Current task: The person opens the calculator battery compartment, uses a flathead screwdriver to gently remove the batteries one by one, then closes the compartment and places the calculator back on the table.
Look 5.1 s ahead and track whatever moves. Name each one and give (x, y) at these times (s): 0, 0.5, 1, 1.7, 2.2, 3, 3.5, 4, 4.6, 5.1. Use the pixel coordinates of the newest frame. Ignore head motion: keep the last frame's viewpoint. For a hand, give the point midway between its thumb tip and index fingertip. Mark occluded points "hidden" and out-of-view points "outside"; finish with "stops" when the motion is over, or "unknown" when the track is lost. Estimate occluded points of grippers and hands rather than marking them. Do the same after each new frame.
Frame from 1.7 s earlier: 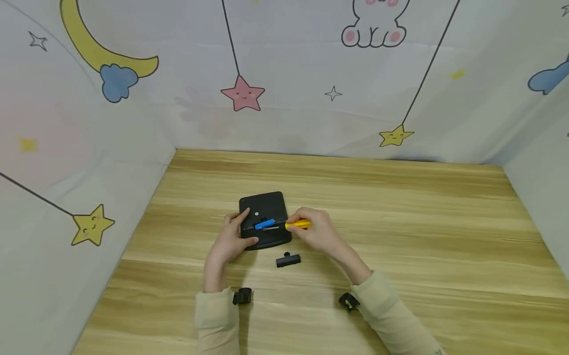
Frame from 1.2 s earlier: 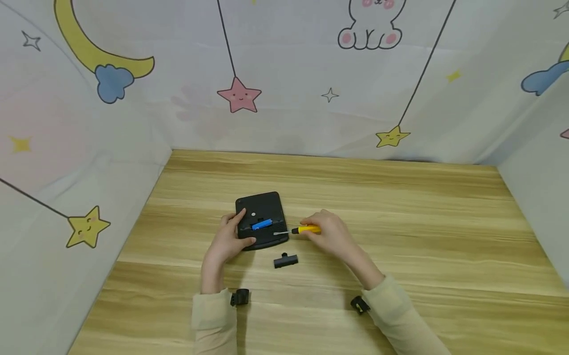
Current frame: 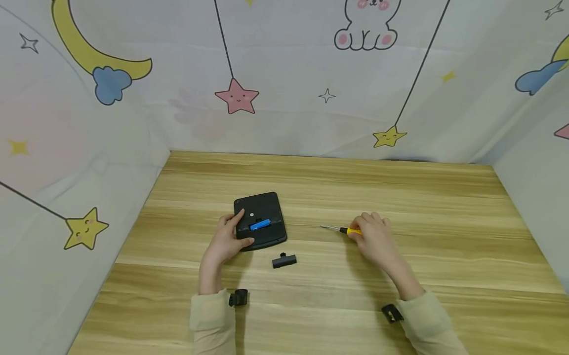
yellow-handled screwdriver: (349, 231) (364, 232) (366, 234) stops
right hand: (343, 232) (358, 233) (360, 236) (359, 235) (347, 228) (305, 221) (281, 224) (264, 224) (257, 226) (254, 225)

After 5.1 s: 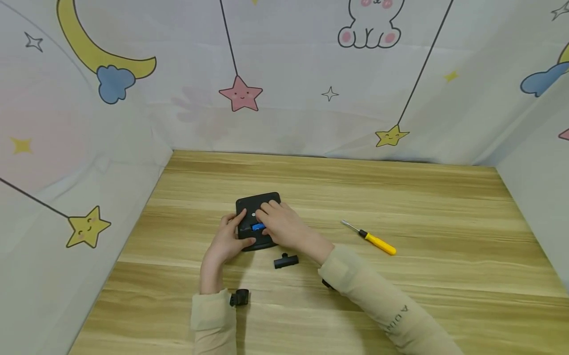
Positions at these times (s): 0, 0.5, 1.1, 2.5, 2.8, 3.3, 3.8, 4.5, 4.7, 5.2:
blue battery: (260, 226) (260, 226) (263, 226) (309, 230) stops
right hand: (256, 225) (256, 223) (260, 224) (304, 231) (304, 232) (303, 232) (300, 232) (279, 256) stops

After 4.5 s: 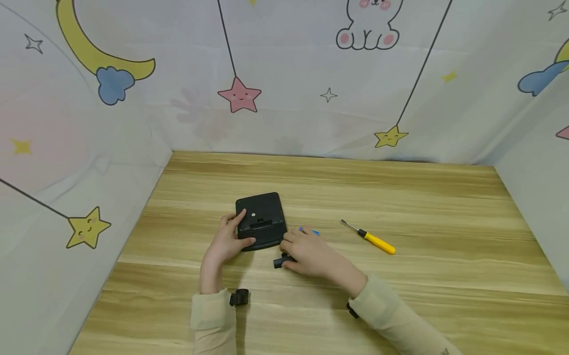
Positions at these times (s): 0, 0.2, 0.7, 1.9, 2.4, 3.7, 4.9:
black battery cover: (284, 261) (283, 261) (281, 262) (255, 227) (256, 227) (259, 227) hidden
right hand: (278, 256) (278, 258) (276, 258) (255, 222) (253, 221) (269, 219) (273, 207)

